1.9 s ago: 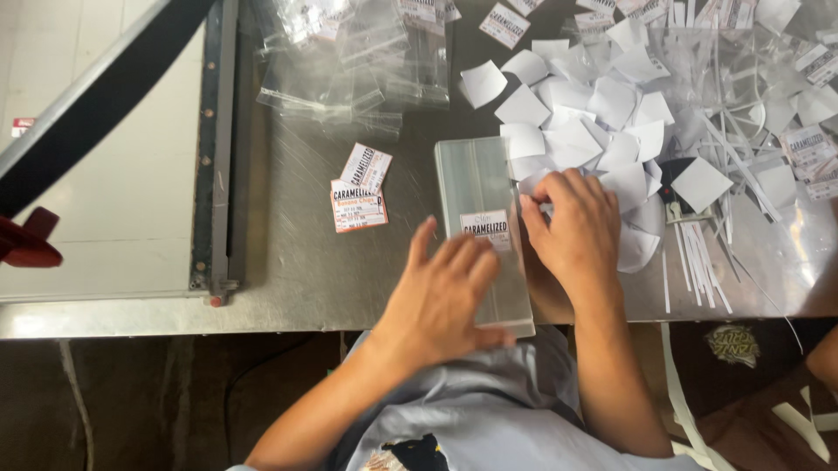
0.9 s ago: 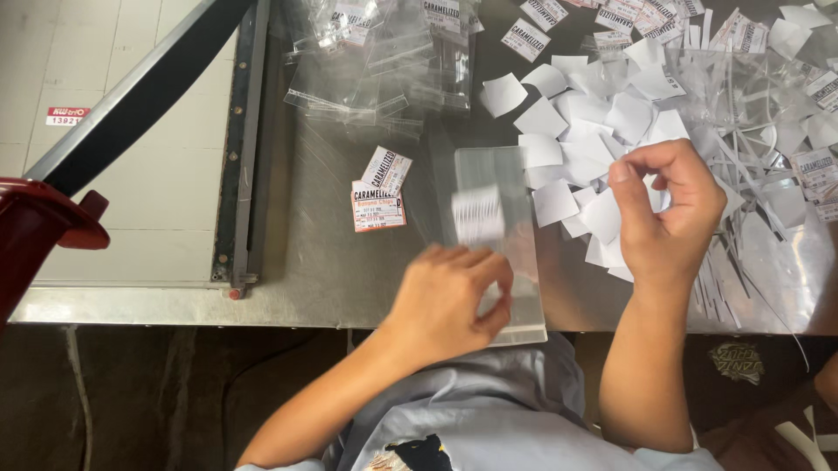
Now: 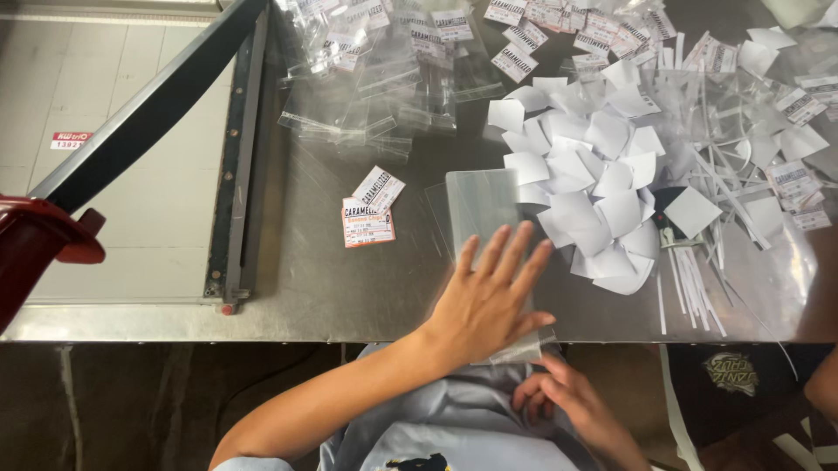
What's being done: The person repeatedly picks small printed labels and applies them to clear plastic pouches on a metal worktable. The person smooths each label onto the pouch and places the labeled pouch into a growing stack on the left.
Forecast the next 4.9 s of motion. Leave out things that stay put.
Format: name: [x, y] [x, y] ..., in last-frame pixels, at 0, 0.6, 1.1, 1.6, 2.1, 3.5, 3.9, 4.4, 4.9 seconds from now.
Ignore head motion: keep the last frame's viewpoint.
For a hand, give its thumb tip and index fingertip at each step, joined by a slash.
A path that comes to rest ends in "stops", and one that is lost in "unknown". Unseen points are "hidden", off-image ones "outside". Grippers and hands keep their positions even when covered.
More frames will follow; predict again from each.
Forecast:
stack of clear plastic pouches: [498, 262] [499, 326] [505, 290] [488, 273] [475, 255] stops
printed Caramelized label: hidden hidden hidden hidden hidden [489, 346] [473, 355] [486, 314] [509, 296]
left hand: [546, 312]/[536, 236] [473, 261]/[462, 223] [432, 250]/[417, 237] [436, 204]/[443, 155] [416, 246]/[406, 198] [483, 360]/[494, 336] [499, 346]/[487, 333] [492, 316]/[492, 303] [484, 295]/[475, 288]
right hand: [548, 381]/[519, 363] [544, 387]/[536, 351] [565, 311]/[586, 273] [542, 330]/[550, 296] [586, 275]/[552, 225] [505, 353]/[510, 339] [513, 358]/[509, 352] [510, 316]/[511, 308] [588, 240]/[584, 231]

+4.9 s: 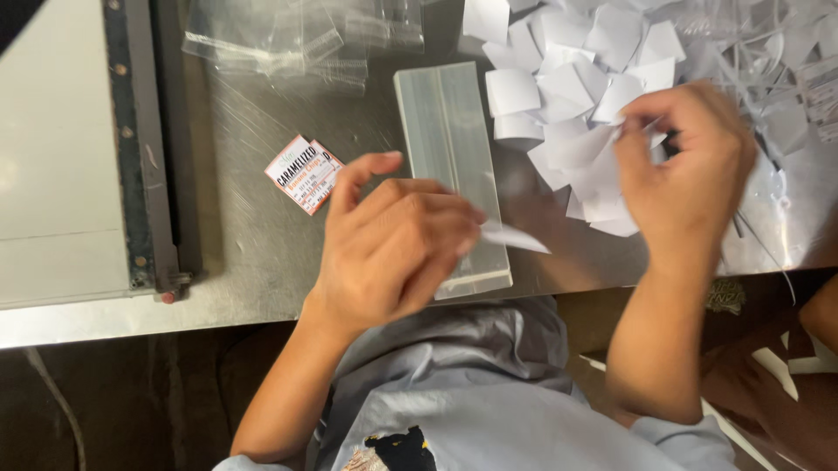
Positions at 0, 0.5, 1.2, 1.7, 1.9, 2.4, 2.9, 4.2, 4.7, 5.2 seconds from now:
printed Caramelized label: [508, 237] [508, 193] [467, 179] [468, 181] [461, 190] hidden hidden hidden hidden hidden
printed Caramelized label: hidden hidden hidden hidden hidden hidden [449, 222] [472, 242] [486, 272] [494, 256]
left hand: [476, 235]/[464, 230] [498, 195]/[510, 169] [448, 199]/[434, 209] [486, 303]/[473, 236] [460, 255]/[452, 228] [334, 144]/[283, 111] [472, 225]/[468, 210] [493, 253]/[511, 245] [498, 276]/[504, 267] [472, 232]/[465, 230]
right hand: [612, 141]/[608, 129] [535, 199]/[540, 197] [486, 173]/[502, 170] [510, 141]/[531, 151] [523, 142]/[544, 149] [541, 161]/[564, 176] [493, 201]/[491, 191] [525, 237]/[516, 236] [531, 261]/[529, 260] [616, 176]/[641, 144]

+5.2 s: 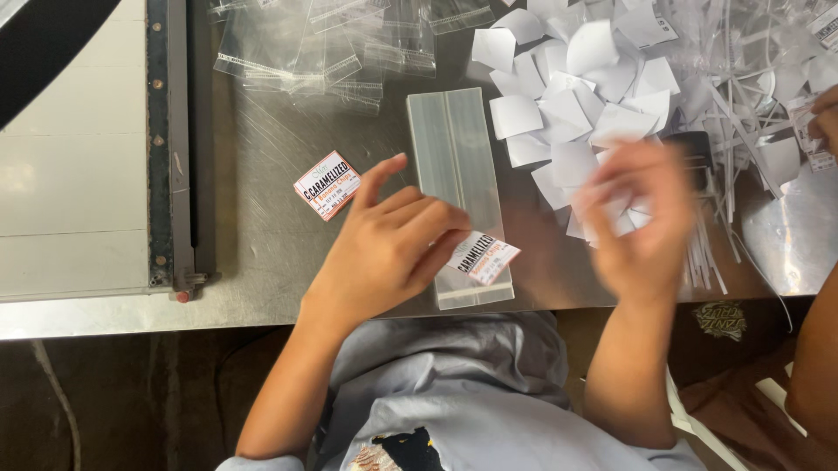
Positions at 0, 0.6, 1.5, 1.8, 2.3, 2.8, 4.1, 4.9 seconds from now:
small stack of printed labels: [327, 184] [327, 184] [327, 184] [327, 184] [327, 184] [343, 167] [335, 165] [335, 165]
printed Caramelized label: [483, 256] [468, 181] [467, 187] [467, 187] hidden hidden hidden hidden
clear plastic pouch: hidden [460, 193] [467, 188] [467, 189] [326, 15] hidden hidden hidden
printed Caramelized label: hidden hidden hidden hidden hidden hidden [446, 256] [473, 236]
left hand: [464, 235]/[458, 232] [454, 192]/[438, 200] [493, 304]/[470, 250] [478, 298]/[476, 256] [281, 67]/[290, 39] [352, 170]/[325, 150] [463, 250]/[462, 242] [449, 228]/[447, 223]
right hand: [590, 190]/[610, 161] [487, 167]/[500, 172] [509, 153]/[527, 157] [523, 153]/[545, 158] [546, 155]/[567, 169] [527, 170]/[546, 174] [485, 242]/[487, 238] [611, 138]/[622, 121]

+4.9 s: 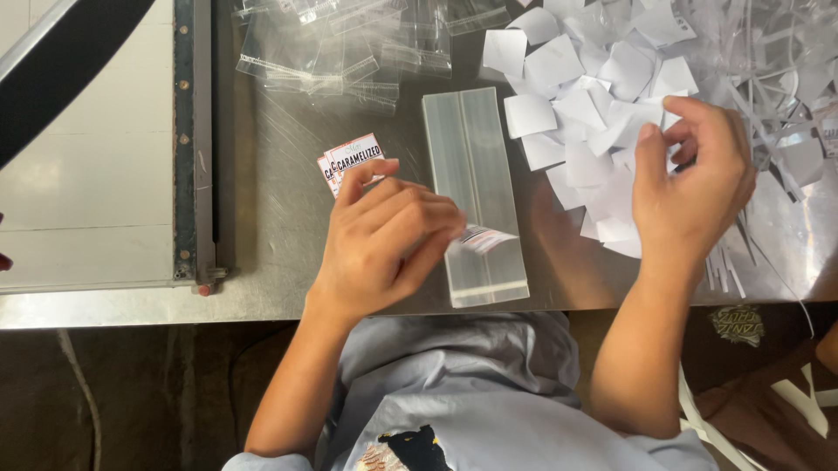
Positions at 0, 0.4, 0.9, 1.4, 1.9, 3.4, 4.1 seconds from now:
printed Caramelized label: [483, 238] [499, 164] [479, 193] [477, 197] hidden hidden hidden
clear plastic pouch: hidden hidden [478, 194] [476, 195] [309, 54] hidden hidden
printed Caramelized label: hidden hidden hidden hidden hidden [446, 217] [456, 236]
left hand: [460, 230]/[458, 225] [486, 186]/[464, 153] [463, 197]/[449, 207] [491, 292]/[472, 224] [240, 109]/[220, 102] [461, 211]/[457, 203] [471, 234]/[459, 233]
right hand: [622, 145]/[632, 129] [518, 177]/[530, 178] [492, 179]/[506, 180] [511, 162]/[529, 169] [532, 147]/[551, 157] [479, 209]/[481, 201] [478, 224]/[485, 223]

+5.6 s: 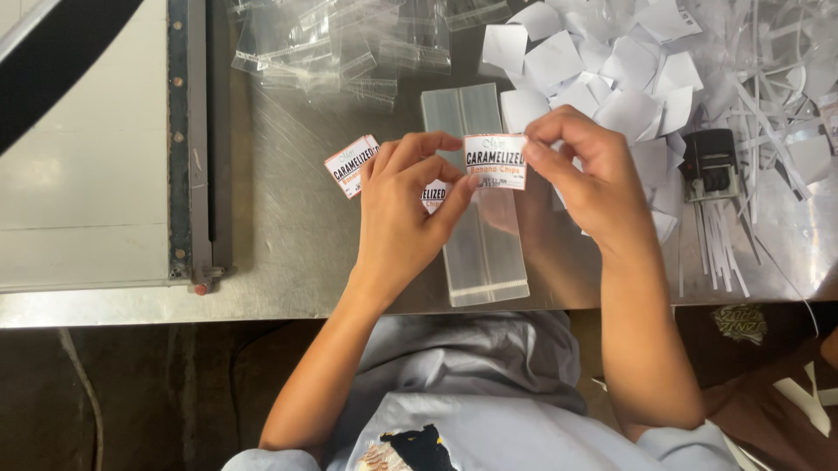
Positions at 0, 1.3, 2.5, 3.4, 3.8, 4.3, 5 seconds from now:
printed Caramelized label: [495, 161] [471, 182] hidden outside stops
left hand: [475, 184]/[461, 187] [462, 181]/[447, 189] [400, 167]/[404, 148] [438, 169]/[435, 155] [440, 134]/[439, 107] [428, 112]/[427, 101] [441, 143]/[446, 131]
right hand: [529, 155]/[533, 157] [489, 167]/[501, 167] [525, 166]/[541, 174] [421, 230]/[424, 202] [445, 123]/[448, 107] [441, 111]/[440, 108] [460, 116]/[455, 122]

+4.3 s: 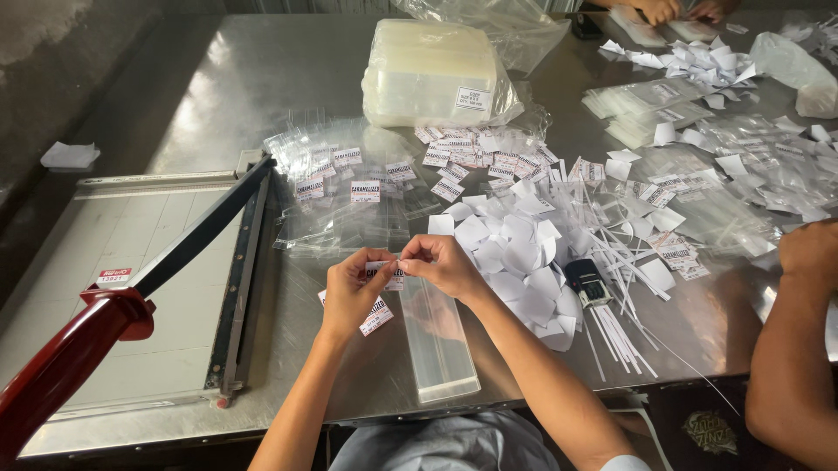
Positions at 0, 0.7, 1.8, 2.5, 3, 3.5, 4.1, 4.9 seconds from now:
printed Caramelized label: [385, 272] [394, 275] [404, 268] [405, 261] [428, 287] [429, 294] [425, 292] [356, 180]
clear plastic pouch: hidden hidden hidden hidden [428, 304] [428, 304] [428, 300] [356, 186]
left hand: [394, 265]/[394, 260] [401, 276]/[402, 268] [404, 270]/[391, 239] [402, 263]/[389, 231] [416, 294]/[410, 299] [417, 300]/[409, 305] [443, 376]/[425, 342] [372, 282]/[357, 265]
right hand: [404, 265]/[404, 264] [416, 267]/[413, 271] [424, 267]/[426, 263] [420, 264]/[426, 260] [439, 274]/[448, 274] [437, 282]/[448, 283] [449, 262]/[461, 265] [450, 256]/[463, 261]

